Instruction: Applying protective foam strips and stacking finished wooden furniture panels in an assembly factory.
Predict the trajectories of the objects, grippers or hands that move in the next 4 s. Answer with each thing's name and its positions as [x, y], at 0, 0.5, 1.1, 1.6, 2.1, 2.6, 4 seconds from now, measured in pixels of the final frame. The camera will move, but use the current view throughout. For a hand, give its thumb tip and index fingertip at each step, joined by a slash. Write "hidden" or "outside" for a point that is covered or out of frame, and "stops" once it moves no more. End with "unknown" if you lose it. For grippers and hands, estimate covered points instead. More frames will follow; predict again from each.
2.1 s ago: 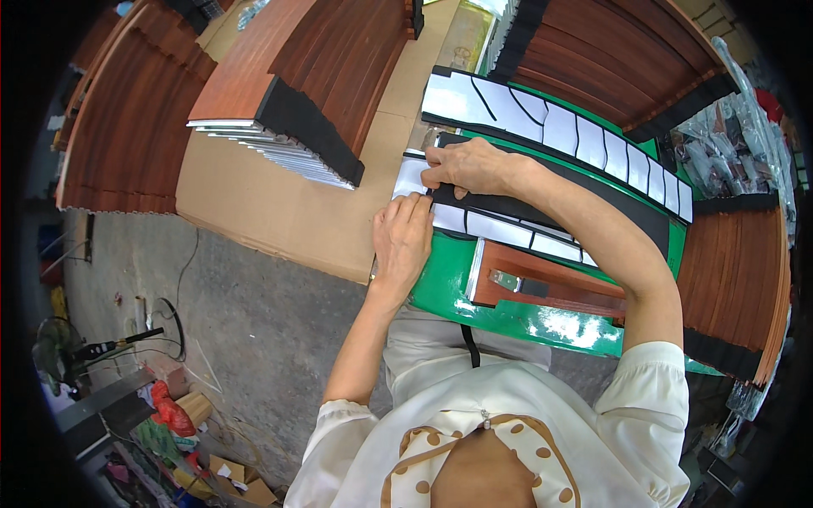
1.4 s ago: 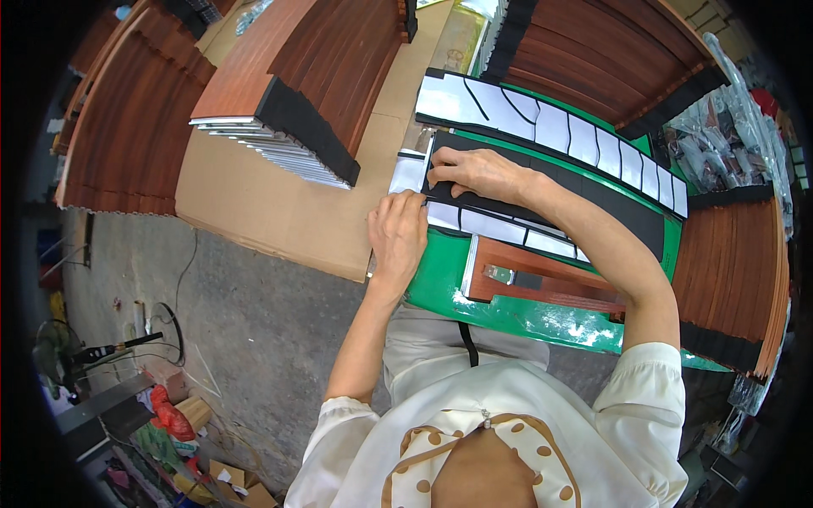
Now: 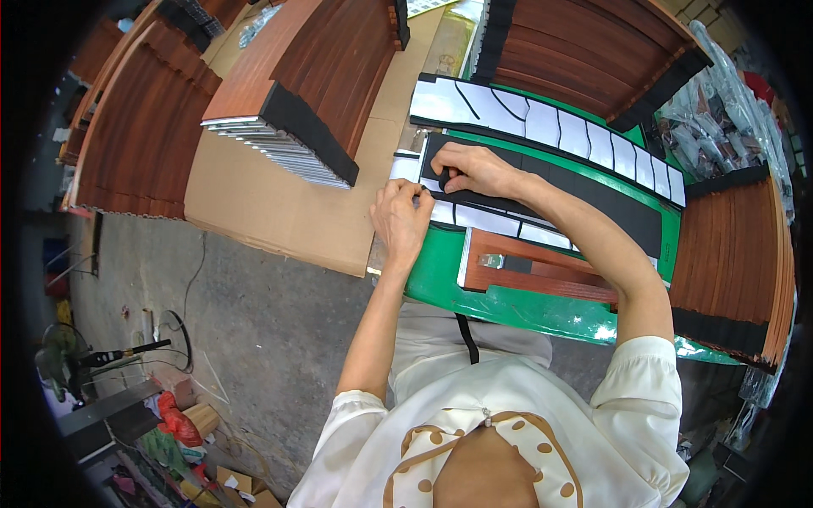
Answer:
short black foam strip: [436, 163] [438, 155] [465, 129] [603, 300] [621, 333] [613, 352] [648, 298]
black pre-cut foam sheet: [553, 185] [551, 188] [540, 197] [535, 192] stops
left hand: [425, 193]/[418, 193] [435, 194]/[409, 169] [428, 190]/[415, 156] [575, 301]/[596, 288] [601, 332]/[621, 328] [601, 362]/[620, 337] [639, 302]/[644, 290]
right hand: [447, 190]/[442, 173] [443, 181]/[444, 167] [505, 144]/[485, 135] [635, 299]/[595, 292] [646, 333]/[644, 306] [610, 357]/[625, 344] [652, 310]/[660, 297]

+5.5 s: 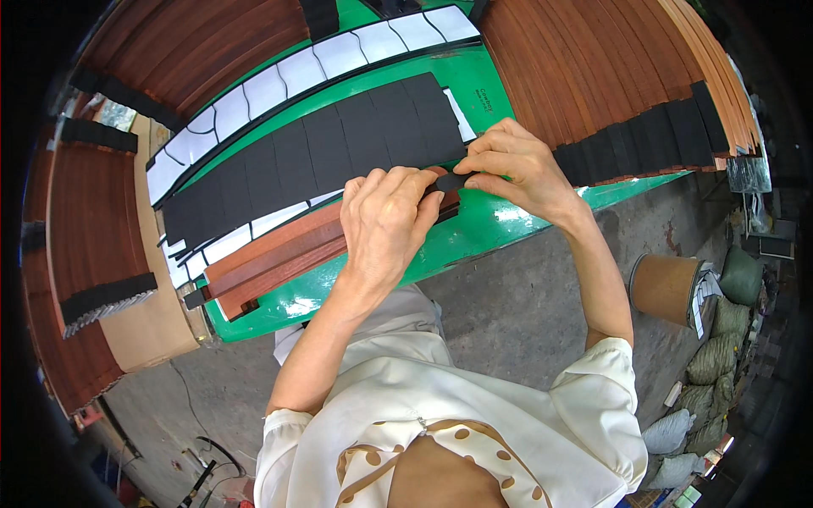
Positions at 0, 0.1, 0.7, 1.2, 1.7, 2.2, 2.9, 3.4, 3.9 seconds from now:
short black foam strip: [448, 183] [449, 183] [452, 174] [478, 172] [481, 189] hidden hidden hidden hidden
small bundle of wooden panels: [325, 237] [325, 237] [325, 237] [303, 250] [289, 257] [292, 241] [290, 270] [311, 267] [325, 270]
left hand: [434, 196]/[431, 180] [434, 196]/[432, 180] [429, 198]/[443, 180] [392, 250]/[402, 227] [212, 318]/[210, 305] [225, 305]/[217, 288] [242, 328]/[210, 285] [246, 329]/[214, 277] [250, 339]/[201, 291]
right hand: [472, 188]/[464, 166] [472, 188]/[464, 167] [459, 165]/[457, 148] [501, 143]/[488, 132] [496, 175]/[490, 168] [493, 175]/[487, 165] [479, 221]/[482, 151] [468, 237]/[466, 166] [463, 237]/[460, 168]

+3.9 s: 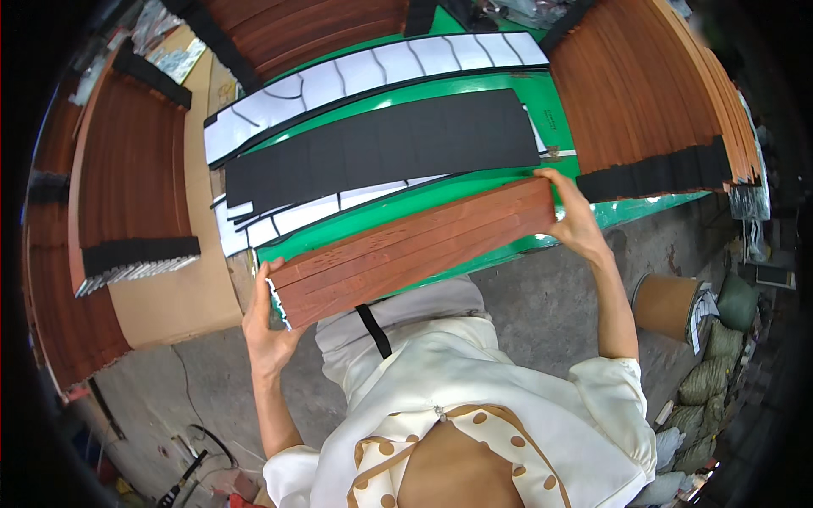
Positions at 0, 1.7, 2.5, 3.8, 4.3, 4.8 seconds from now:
small bundle of wooden panels: [417, 249] outside [77, 168] [115, 174] [121, 172] hidden
stack of foam-padded wooden panels: [133, 171] [133, 171] [133, 171] [133, 171] [165, 177] [170, 174]

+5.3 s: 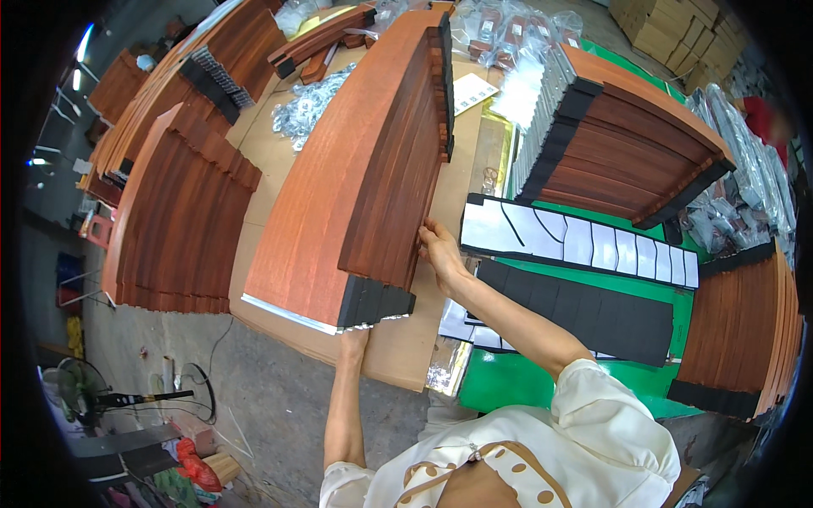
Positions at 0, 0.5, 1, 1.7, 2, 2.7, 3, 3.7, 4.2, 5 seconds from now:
stack of foam-padded wooden panels: [381, 197] [416, 159] [453, 130] [428, 139] stops
double stack of bare wooden panels: [180, 216] [180, 216] [180, 216] [180, 216] [180, 216] [212, 243] [215, 249] [228, 252] [231, 261] [298, 292]
left hand: [371, 312]/[364, 299] [408, 268]/[393, 249] [401, 253]/[385, 232] [206, 328]/[215, 324] [184, 327]/[195, 325] unknown
right hand: [422, 228]/[423, 221] [446, 199]/[435, 196] [469, 193]/[461, 188] [315, 257]/[309, 257] [284, 178]/[283, 182] [248, 143]/[253, 149] [248, 156]/[251, 153] [264, 146]/[261, 150] [270, 161]/[266, 165] [337, 194]/[331, 198]

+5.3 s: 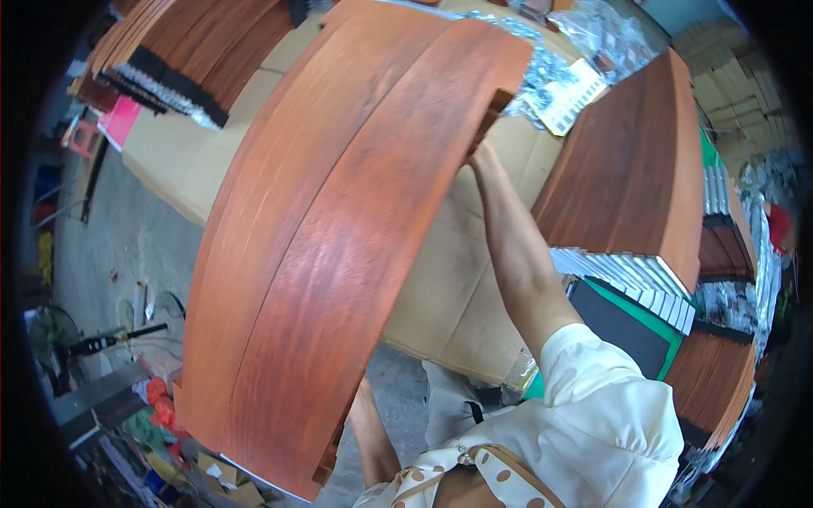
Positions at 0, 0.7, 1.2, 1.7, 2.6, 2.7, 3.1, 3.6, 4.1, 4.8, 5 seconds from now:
single wooden panel: hidden hidden hidden [424, 302] [601, 396] [600, 393] [594, 379] stops
black pre-cut foam sheet: [620, 330] [620, 330] [620, 330] [620, 330] [620, 330] [620, 330] [620, 330] [604, 319] [606, 312] stops
right hand: [436, 110]/[425, 111] [454, 248]/[444, 230] [545, 385]/[532, 381] [560, 413]/[551, 410] [606, 412]/[619, 407] [606, 404]/[617, 397] [600, 393]/[611, 383] [593, 352]/[596, 338] [566, 308]/[557, 292] [557, 303]/[547, 292] [557, 303]/[549, 293]

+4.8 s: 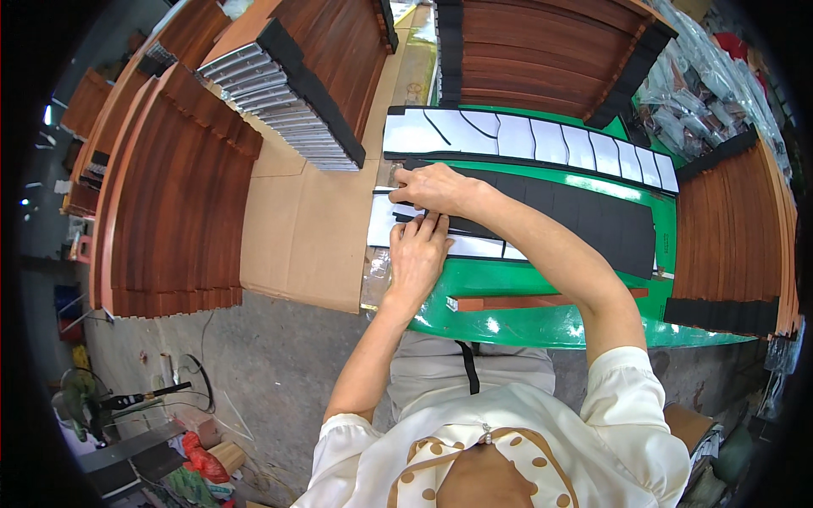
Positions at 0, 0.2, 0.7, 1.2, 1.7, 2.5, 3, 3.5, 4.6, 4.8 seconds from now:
single wooden panel: [549, 301] [549, 301] [549, 301] [549, 301] [549, 301] [549, 301] [524, 292] hidden [513, 295] [515, 294]
short black foam strip: hidden [406, 178] [410, 179] [418, 168] [463, 293] [629, 311] [627, 309] [609, 303] [608, 303] [614, 303]
left hand: [448, 244]/[444, 217] [449, 242]/[447, 217] [446, 238]/[448, 217] [443, 235]/[441, 213] [457, 297]/[451, 282] [557, 315]/[580, 290] [570, 314]/[584, 293] unknown
right hand: [418, 205]/[397, 197] [420, 206]/[401, 197] [417, 203]/[416, 192] [428, 168]/[428, 178] [483, 312]/[492, 296] [627, 320]/[633, 304] [629, 319]/[634, 303] [617, 310]/[619, 296] [613, 311]/[615, 300] [625, 307]/[628, 292]

